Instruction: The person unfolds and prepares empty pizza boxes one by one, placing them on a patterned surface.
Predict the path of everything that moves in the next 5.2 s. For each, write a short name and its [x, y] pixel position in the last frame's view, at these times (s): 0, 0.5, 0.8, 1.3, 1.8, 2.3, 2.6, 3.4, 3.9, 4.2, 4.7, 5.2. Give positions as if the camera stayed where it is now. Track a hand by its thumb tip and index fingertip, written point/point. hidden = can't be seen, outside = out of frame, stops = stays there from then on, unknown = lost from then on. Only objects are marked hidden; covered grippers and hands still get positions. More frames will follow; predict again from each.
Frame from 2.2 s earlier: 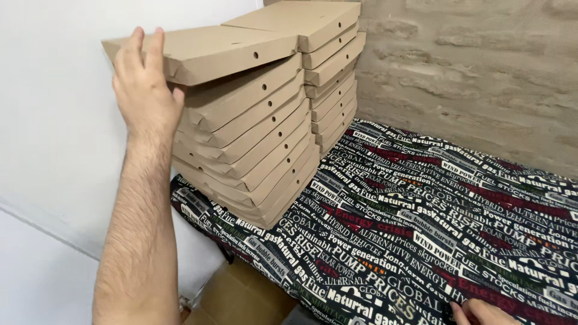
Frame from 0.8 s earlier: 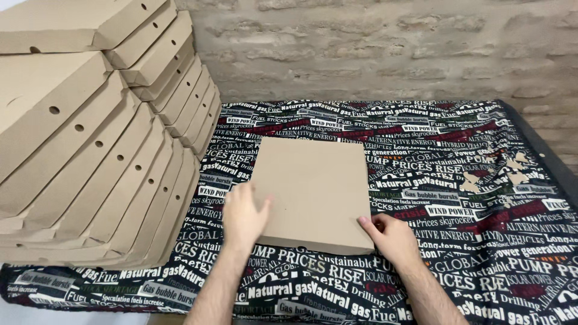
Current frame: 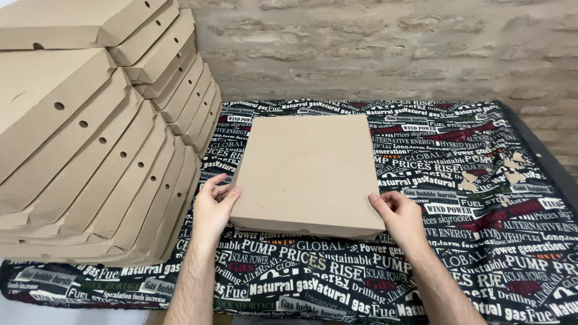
brown cardboard pizza box lid: [308, 170] [429, 92] [459, 97] [459, 181] [465, 179] stops
brown cardboard pizza box base tray: hidden [306, 194] [306, 190] [297, 182] [310, 165] [319, 161] [329, 157] [317, 186] [373, 132] [362, 137] stops
left hand: [239, 189]/[225, 177] [268, 193]/[249, 163] [323, 250]/[320, 230] [288, 238]/[304, 236] [299, 217]/[300, 214] [331, 227]/[327, 221] [313, 217]/[306, 206] [254, 173]/[258, 170] [323, 209]/[310, 195] [327, 208]/[324, 206] [326, 212]/[315, 205] [328, 214]/[328, 212]
right hand: [372, 197]/[377, 203] [470, 175]/[484, 169] [447, 162]/[480, 157] [371, 183]/[385, 193] [357, 179]/[356, 182] [348, 184]/[350, 180] [358, 183]/[358, 178] [381, 173]/[375, 182] [393, 178]/[395, 178] [375, 178]/[380, 177] stops

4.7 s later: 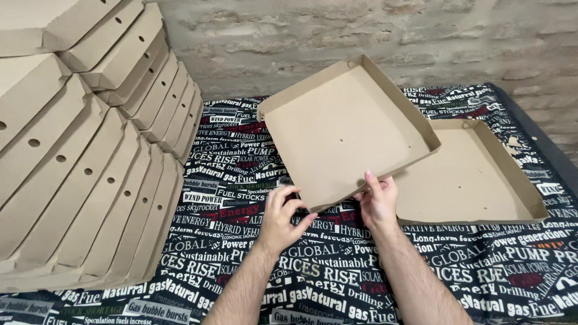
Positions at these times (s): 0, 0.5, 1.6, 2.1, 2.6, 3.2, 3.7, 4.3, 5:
brown cardboard pizza box base tray: [348, 134] [348, 134] [309, 157] [311, 166] [316, 167] [345, 140] [345, 140] [313, 142] [324, 158]
left hand: [315, 213]/[304, 206] [318, 214]/[317, 212] [233, 178]/[247, 171] [242, 179]/[248, 177] [214, 172]/[249, 167] [315, 210]/[309, 204] [310, 210]/[304, 209] [260, 183]/[254, 175] [229, 180]/[250, 176]
right hand: [370, 172]/[374, 170] [368, 172]/[372, 171] [404, 161]/[374, 165] [381, 169]/[378, 174] [388, 165]/[377, 169] [363, 171]/[370, 169] [365, 173]/[370, 168] [374, 177]/[358, 157] [391, 161]/[381, 163]

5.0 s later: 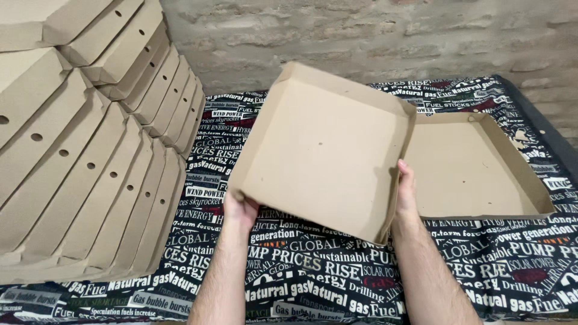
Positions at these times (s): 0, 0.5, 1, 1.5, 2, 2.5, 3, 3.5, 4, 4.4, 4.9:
brown cardboard pizza box lid: [464, 168] [464, 168] [464, 168] [464, 168] [464, 168] [464, 168] [450, 170] [389, 146] [360, 123] [372, 127] [369, 128]
brown cardboard pizza box base tray: [326, 151] [348, 129] [347, 127] [306, 146] [259, 143] [266, 146] stops
left hand: [231, 173]/[252, 169] [321, 210]/[312, 206] [315, 209]/[312, 208] [274, 177]/[270, 178] [254, 183]/[254, 184] [266, 178]/[268, 199] [352, 199]/[354, 194] [332, 186]/[334, 177] [301, 180]/[302, 168] [326, 195]/[315, 183] [325, 198]/[323, 197]
right hand: [394, 154]/[384, 156] [373, 164]/[376, 162] [376, 165]/[380, 164] [390, 160]/[384, 159] [378, 165]/[377, 162] [408, 211]/[412, 184] [455, 217]/[448, 207] [445, 227]/[441, 232] [378, 173]/[383, 162] [389, 168]/[392, 160] [383, 169]/[386, 162]

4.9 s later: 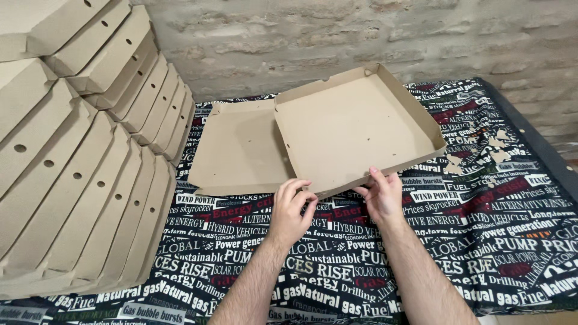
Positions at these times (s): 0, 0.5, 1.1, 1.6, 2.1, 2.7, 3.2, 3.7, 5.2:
brown cardboard pizza box lid: [356, 129] [355, 128] [356, 126] [336, 129] [349, 158] [356, 131] [341, 136] [322, 164] [367, 132]
left hand: [316, 199]/[313, 199] [318, 202]/[316, 200] [292, 184]/[285, 171] [276, 183]/[268, 167] [238, 170]/[267, 172] [330, 208]/[326, 206] [286, 184]/[275, 172] [253, 180]/[251, 174] [328, 212]/[322, 210]
right hand: [372, 170]/[375, 163] [370, 171]/[374, 164] [379, 170]/[381, 163] [450, 173]/[393, 136] [413, 158]/[399, 162] [367, 169]/[381, 160] [378, 172]/[385, 161] [442, 157]/[393, 151] [392, 168]/[398, 161]

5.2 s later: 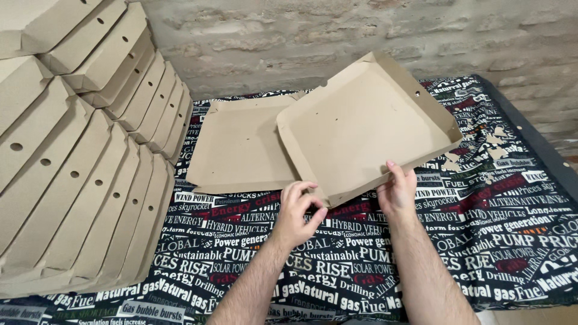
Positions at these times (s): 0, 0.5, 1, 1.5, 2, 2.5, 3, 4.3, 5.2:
brown cardboard pizza box lid: [365, 129] [328, 140] [332, 178] [356, 128] [360, 127] [348, 132] [328, 135] [338, 151] [344, 152]
left hand: [327, 209]/[321, 207] [279, 182]/[280, 177] [253, 182]/[255, 175] [282, 184]/[286, 187] [326, 208]/[324, 205] [288, 183]/[279, 170] [284, 183]/[281, 177] [239, 169]/[235, 165] [247, 167]/[241, 169]
right hand: [390, 165]/[396, 159] [370, 170]/[371, 156] [416, 163]/[386, 165] [404, 157]/[396, 150] [381, 166]/[387, 160] [385, 169]/[388, 158] [384, 172]/[386, 164] [403, 165]/[409, 167] [406, 163]/[413, 166]

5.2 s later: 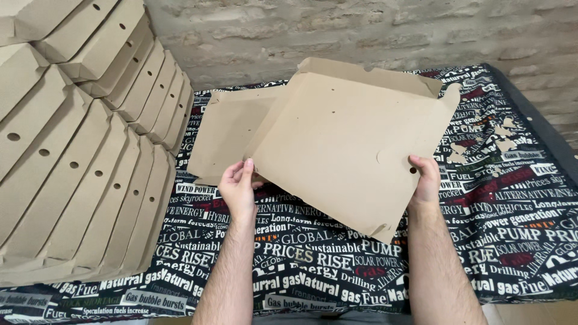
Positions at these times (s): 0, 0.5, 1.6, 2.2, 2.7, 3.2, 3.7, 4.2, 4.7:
brown cardboard pizza box lid: [349, 144] [354, 138] [355, 126] [340, 143] [329, 146] [329, 130] [368, 132] [391, 128] [391, 128]
left hand: [250, 160]/[244, 162] [248, 163]/[244, 157] [239, 163]/[246, 158] [253, 160]/[252, 157] [253, 161]/[250, 157] [252, 165]/[247, 160] [256, 163]/[259, 159] [260, 165]/[264, 164] [261, 165]/[266, 165]
right hand: [412, 156]/[419, 159] [416, 156]/[421, 159] [422, 150]/[427, 155] [406, 149]/[412, 151] [390, 148]/[394, 147] [387, 153]/[390, 151] [412, 144]/[421, 141] [418, 160]/[423, 159] [419, 158]/[420, 157]

